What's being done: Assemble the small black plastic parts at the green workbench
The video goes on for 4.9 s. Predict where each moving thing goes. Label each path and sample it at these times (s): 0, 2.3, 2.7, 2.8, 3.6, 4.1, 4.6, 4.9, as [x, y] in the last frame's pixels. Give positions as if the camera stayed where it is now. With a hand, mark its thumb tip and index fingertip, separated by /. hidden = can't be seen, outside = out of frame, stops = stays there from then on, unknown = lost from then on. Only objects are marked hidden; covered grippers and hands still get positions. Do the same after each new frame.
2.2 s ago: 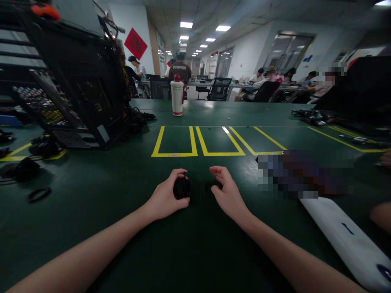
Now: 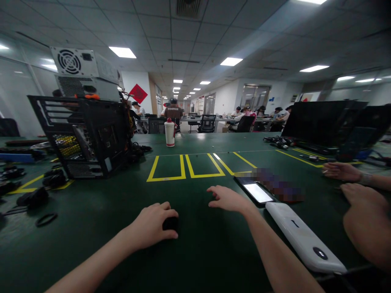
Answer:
round black plastic part: hidden hidden [30, 271] [67, 253] [175, 203] stops
right hand: [210, 205]/[207, 192] [204, 207]/[202, 196] [202, 207]/[200, 197] [201, 208]/[198, 197] [177, 202]/[180, 194] [177, 207]/[179, 190] [179, 204]/[181, 190] [179, 208]/[179, 189]

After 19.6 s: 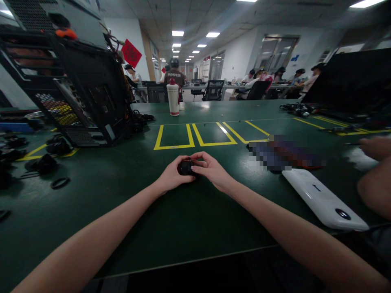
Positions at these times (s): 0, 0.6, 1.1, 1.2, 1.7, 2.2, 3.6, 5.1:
right hand: [193, 168]/[192, 158] [194, 168]/[192, 158] [193, 172]/[191, 161] [193, 170]/[191, 161] [193, 171]/[192, 160] [194, 177]/[191, 163] [195, 177]/[193, 165] [194, 173]/[193, 165]

